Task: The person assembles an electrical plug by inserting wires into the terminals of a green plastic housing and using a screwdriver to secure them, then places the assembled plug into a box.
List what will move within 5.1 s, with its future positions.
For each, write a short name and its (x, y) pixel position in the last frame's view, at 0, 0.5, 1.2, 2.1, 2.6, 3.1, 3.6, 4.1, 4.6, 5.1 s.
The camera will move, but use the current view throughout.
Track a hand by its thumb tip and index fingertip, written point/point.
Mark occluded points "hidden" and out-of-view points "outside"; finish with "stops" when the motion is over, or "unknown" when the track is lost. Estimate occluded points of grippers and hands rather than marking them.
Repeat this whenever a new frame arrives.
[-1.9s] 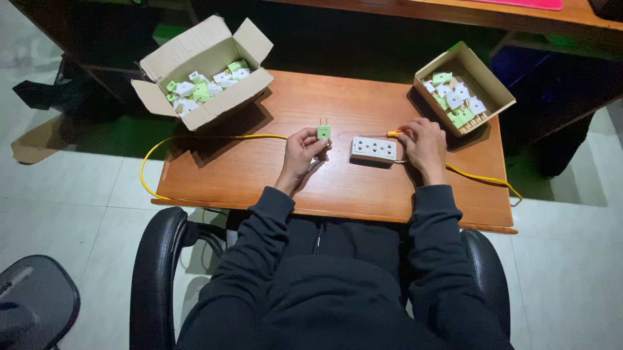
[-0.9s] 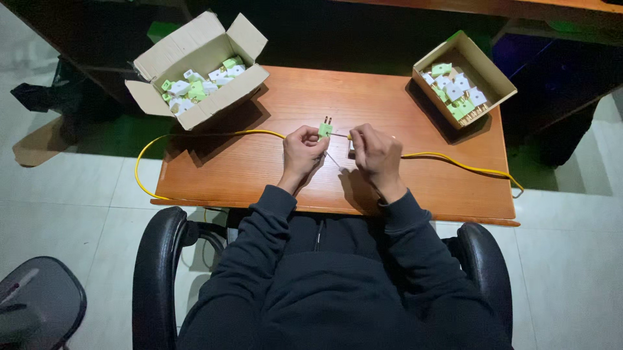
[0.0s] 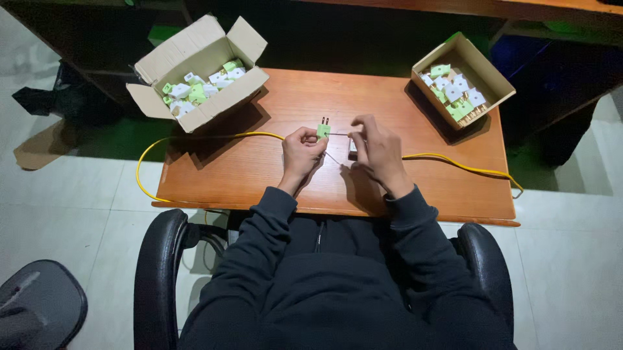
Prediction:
green plug housing: (323, 130) (322, 130) (323, 130) (317, 121) (321, 124) (323, 124) (323, 121) (322, 115) (317, 127) hidden
green plug cover half: hidden hidden hidden hidden hidden hidden (332, 119) (341, 108) (340, 115) (333, 151)
yellow and red screwdriver: (347, 135) (345, 132) (347, 132) (344, 152) hidden hidden hidden hidden hidden (354, 135)
left hand: (327, 141)/(320, 133) (327, 140)/(320, 133) (327, 140)/(320, 133) (323, 128)/(316, 126) (324, 128)/(318, 130) (324, 124)/(326, 118) (322, 118)/(322, 113) (321, 121)/(319, 110) (315, 134)/(314, 119) (321, 145)/(308, 139)
right hand: (352, 133)/(354, 122) (349, 130)/(354, 122) (349, 143)/(342, 118) (346, 164)/(345, 159) (320, 139)/(323, 116) (322, 135)/(325, 116) (330, 135)/(333, 112) (339, 123)/(343, 100) (341, 132)/(346, 111) (343, 154)/(346, 146)

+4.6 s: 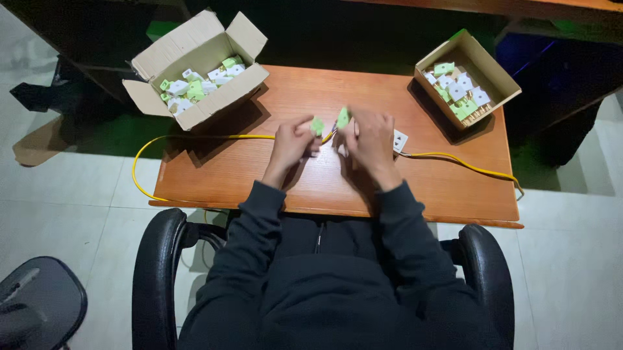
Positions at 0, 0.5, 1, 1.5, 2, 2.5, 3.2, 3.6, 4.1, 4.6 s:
green plug housing: (317, 126) hidden hidden hidden hidden hidden hidden (309, 164) stops
green plug cover half: (343, 118) (334, 155) stops
yellow and red screwdriver: hidden (355, 134) (362, 135) (357, 131) (356, 132) (353, 133) (346, 152) (351, 184) (363, 151) (341, 132)
brass plug pin: hidden (341, 121) (339, 116) (337, 113) (337, 114) (338, 117) (338, 120) (356, 138) stops
left hand: (316, 134)/(315, 118) (322, 144)/(308, 138) (334, 124)/(334, 118) (334, 122)/(334, 115) (333, 123)/(334, 115) (333, 124)/(336, 120) (334, 123)/(335, 120) (326, 122)/(327, 111) (321, 117)/(324, 109) (318, 116)/(323, 110)
right hand: (342, 131)/(347, 109) (344, 154)/(347, 146) (369, 144)/(368, 136) (362, 136)/(360, 132) (360, 136)/(359, 131) (356, 134)/(359, 137) (356, 133)/(352, 128) (341, 149)/(342, 146) (363, 154)/(363, 147) (344, 136)/(341, 133)

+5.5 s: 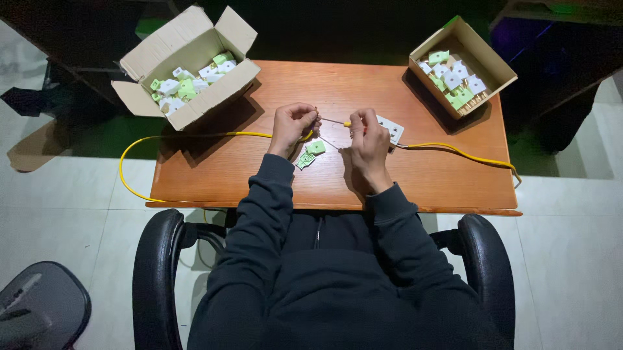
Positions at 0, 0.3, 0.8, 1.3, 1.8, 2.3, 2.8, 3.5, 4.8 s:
green plug housing: (305, 159) (305, 159) (305, 159) (305, 159) (315, 153) (327, 146) (321, 149) (313, 153) (321, 156)
yellow and red screwdriver: (346, 123) (343, 120) (362, 93) stops
brass plug pin: (316, 111) (315, 108) (315, 106) (322, 108) (339, 137) (339, 142) (340, 147) (333, 149) (329, 150)
left hand: (317, 112)/(316, 109) (316, 109)/(315, 108) (317, 106)/(317, 105) (320, 108)/(319, 101) (318, 154)/(316, 145) (322, 140)/(328, 138) (330, 161)/(332, 150) (304, 159)/(310, 150) (318, 162)/(318, 148)
right hand: (353, 114)/(352, 118) (348, 118)/(350, 119) (365, 101)/(368, 93) (324, 105)/(321, 99) (343, 134)/(341, 132) (345, 136)/(345, 133) (347, 142)/(347, 139) (339, 145)/(339, 142) (333, 147)/(327, 148)

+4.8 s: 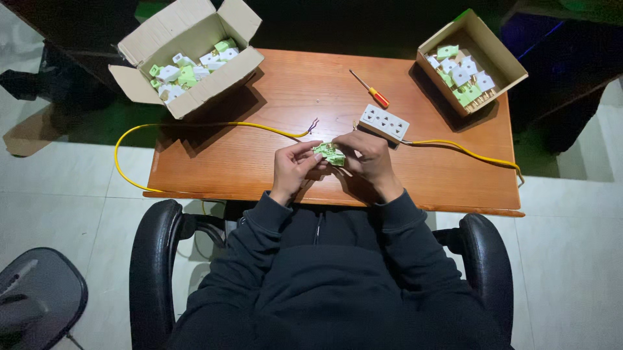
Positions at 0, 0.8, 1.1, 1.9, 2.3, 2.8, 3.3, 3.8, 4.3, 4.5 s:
green plug housing: (324, 151) (324, 153) (323, 151) (310, 146) (313, 146) (322, 147) (321, 148) (323, 141) (328, 135) (330, 134)
green plug cover half: (337, 159) (337, 159) (337, 159) (337, 159) (337, 159) (337, 159) (337, 159) (337, 159) (339, 141) (341, 126)
white power strip: (384, 122) (384, 122) (384, 122) (384, 122) (390, 111) stops
brass plug pin: (354, 124) (354, 124) (354, 124) (354, 124) (344, 134) (331, 146) (329, 148) (334, 143) (339, 135) hidden
brass plug pin: (333, 145) (331, 147) (334, 145) (320, 139) (324, 139) (327, 138) (330, 137) (334, 136) (340, 129) hidden
left hand: (321, 156)/(321, 142) (320, 156)/(320, 144) (318, 155)/(318, 142) (305, 153)/(304, 140) (309, 153)/(308, 140) (318, 152)/(317, 140) (318, 153)/(318, 140) (319, 147)/(319, 135) (327, 139)/(326, 127) (328, 138)/(327, 126)
right hand: (337, 142)/(331, 143) (344, 146)/(334, 148) (345, 144)/(336, 139) (353, 144)/(351, 136) (357, 128)/(356, 127) (335, 143)/(334, 147) (345, 145)/(335, 150) (339, 174)/(341, 155) (345, 149)/(346, 135) (353, 124)/(351, 130)

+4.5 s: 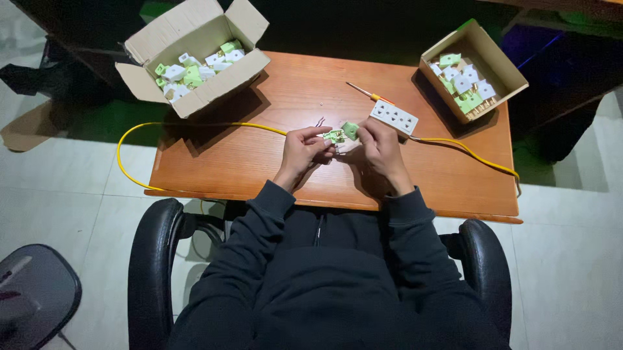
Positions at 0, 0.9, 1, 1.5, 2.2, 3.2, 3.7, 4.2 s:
green plug housing: (333, 137) (328, 135) (328, 135) (328, 138) (331, 146) (331, 135) (332, 138) (310, 143)
green plug cover half: (350, 129) (330, 135) (328, 135) hidden hidden hidden hidden hidden
left hand: (331, 142)/(330, 129) (328, 142)/(327, 127) (327, 140)/(326, 126) (330, 145)/(325, 128) (331, 143)/(331, 138) (333, 142)/(331, 126) (338, 145)/(337, 135) (313, 146)/(311, 133)
right hand: (357, 128)/(354, 134) (333, 134)/(332, 129) (330, 140)/(329, 133) (330, 139)/(326, 127) (330, 145)/(331, 126) (327, 145)/(331, 131) (327, 145)/(331, 139) (350, 117)/(348, 108)

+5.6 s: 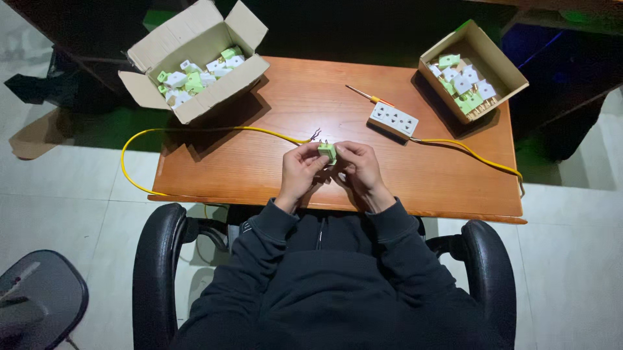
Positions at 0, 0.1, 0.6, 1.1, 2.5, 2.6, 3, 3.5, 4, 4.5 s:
green plug housing: (327, 152) (328, 153) (315, 152) (308, 105) (327, 119) stops
yellow and red screwdriver: (373, 98) (373, 98) (373, 98) (373, 98) (373, 98) (373, 98) (365, 80) (353, 118) (349, 117) (346, 117)
left hand: (332, 159)/(326, 144) (329, 157)/(325, 144) (318, 155)/(319, 152) (313, 109)/(311, 105) (336, 129)/(328, 121) stops
right hand: (336, 148)/(332, 149) (337, 150)/(333, 149) (320, 145)/(319, 140) (328, 128)/(328, 126) (339, 109)/(340, 95) (359, 91)/(369, 81) (367, 89)/(368, 84) (359, 116)/(355, 121) (355, 115)/(353, 117) (345, 114)/(352, 103)

